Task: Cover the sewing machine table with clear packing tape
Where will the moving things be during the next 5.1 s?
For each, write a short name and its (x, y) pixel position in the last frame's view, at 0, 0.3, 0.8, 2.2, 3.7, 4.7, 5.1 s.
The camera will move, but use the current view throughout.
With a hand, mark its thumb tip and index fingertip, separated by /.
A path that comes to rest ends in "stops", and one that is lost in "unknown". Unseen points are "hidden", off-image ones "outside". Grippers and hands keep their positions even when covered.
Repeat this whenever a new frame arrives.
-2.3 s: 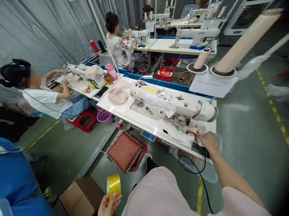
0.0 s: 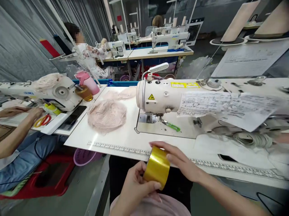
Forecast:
roll of yellowish clear packing tape: (157, 168) (142, 174) (134, 179) (124, 158) (120, 171) outside outside
left hand: (160, 184)/(146, 178) (147, 188)/(144, 175) (138, 187)/(141, 179) (115, 146)/(129, 142) (123, 175)/(130, 173) outside/(135, 203) outside/(126, 210)
right hand: (164, 157)/(153, 143) (138, 171)/(133, 151) (133, 166)/(127, 157) (129, 162)/(126, 163) (120, 173)/(129, 172) (137, 176)/(144, 185) (140, 178)/(148, 190)

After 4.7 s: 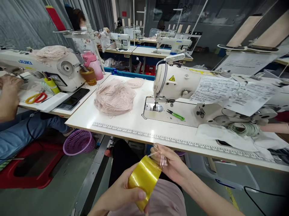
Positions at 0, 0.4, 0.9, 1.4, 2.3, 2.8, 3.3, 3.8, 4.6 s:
roll of yellowish clear packing tape: (144, 181) (145, 182) (144, 174) (144, 171) (138, 174) (138, 173) (136, 169) (136, 165) (136, 165)
green thread snips: (177, 115) (177, 115) (177, 115) (177, 115) (177, 115) (177, 115) (174, 131) (170, 157) (161, 155)
left hand: (146, 196)/(154, 169) (135, 207)/(147, 174) (150, 172)/(148, 157) (151, 166)/(147, 153) (148, 170)/(145, 156) (147, 165)/(143, 154) (143, 159)/(139, 150) (143, 155)/(138, 146) (143, 158)/(140, 148)
right hand: (157, 145)/(161, 155) (164, 144)/(168, 156) (150, 150)/(154, 157) (152, 141)/(155, 147) (151, 146)/(151, 150) (168, 126)/(166, 129) (180, 118)/(173, 111) (161, 150)/(153, 150) (153, 149)/(145, 151)

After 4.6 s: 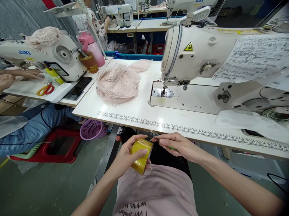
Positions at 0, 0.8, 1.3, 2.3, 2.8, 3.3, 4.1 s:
roll of yellowish clear packing tape: (141, 155) (141, 155) (141, 156) (143, 158) (143, 159) stops
green thread snips: (169, 146) (165, 144) (167, 145) (163, 144) stops
left hand: (149, 149)/(146, 138) (149, 148)/(145, 138) (149, 149)/(146, 138) (150, 153)/(148, 142) (151, 153)/(149, 142) (152, 153)/(149, 142) (153, 155)/(150, 145)

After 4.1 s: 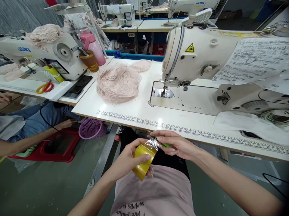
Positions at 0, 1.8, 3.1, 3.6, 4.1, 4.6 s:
roll of yellowish clear packing tape: (144, 160) (161, 164) (151, 162) (146, 159) stops
green thread snips: (164, 144) (212, 170) (195, 112) (206, 106) (212, 107) (212, 107)
left hand: (153, 154)/(150, 144) (177, 161)/(156, 144) (159, 155)/(151, 146) (154, 152)/(146, 144) stops
right hand: (157, 139)/(150, 136) (218, 163)/(205, 154) (207, 116)/(198, 117) (215, 108)/(205, 107) (206, 125)/(201, 123) (206, 123)/(206, 122)

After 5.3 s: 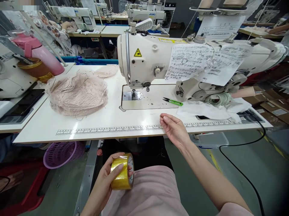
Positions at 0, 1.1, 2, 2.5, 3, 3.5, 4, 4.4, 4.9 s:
roll of yellowish clear packing tape: (122, 172) (130, 176) (157, 175) (162, 169) (150, 173) (133, 198) (133, 185) (133, 177) (133, 177)
left hand: (125, 161)/(122, 154) (132, 165)/(125, 157) (163, 163)/(143, 153) (166, 159)/(149, 152) (152, 166)/(145, 151) (126, 173)/(137, 170) (119, 153)/(130, 149) (121, 159)/(123, 150) (124, 156)/(125, 158)
right hand: (164, 117)/(163, 115) (174, 150)/(177, 147) (188, 136)/(185, 136) (191, 124)/(188, 123) (171, 158)/(167, 159) (148, 170)/(136, 179) (135, 185)/(130, 179) (127, 184)/(128, 180) (128, 185)/(129, 181)

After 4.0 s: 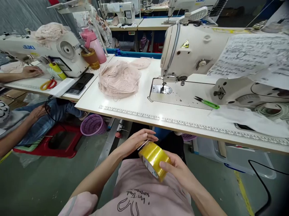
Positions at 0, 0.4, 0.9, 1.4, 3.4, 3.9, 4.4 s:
roll of yellowish clear packing tape: (155, 161) (155, 156) (155, 156) (156, 156) (125, 93) (143, 42) (116, 60)
left hand: (147, 133)/(155, 134) (146, 139)/(147, 134) (148, 138)/(148, 140) (148, 135)/(147, 140) (123, 64)/(124, 73) (134, 22)/(135, 24) (91, 15)/(80, 26)
right hand: (159, 160)/(151, 157) (151, 158)/(150, 157) (152, 159)/(150, 158) (155, 160)/(151, 159) (156, 106)/(150, 101) (200, 96)/(193, 98) (143, 112)/(154, 81)

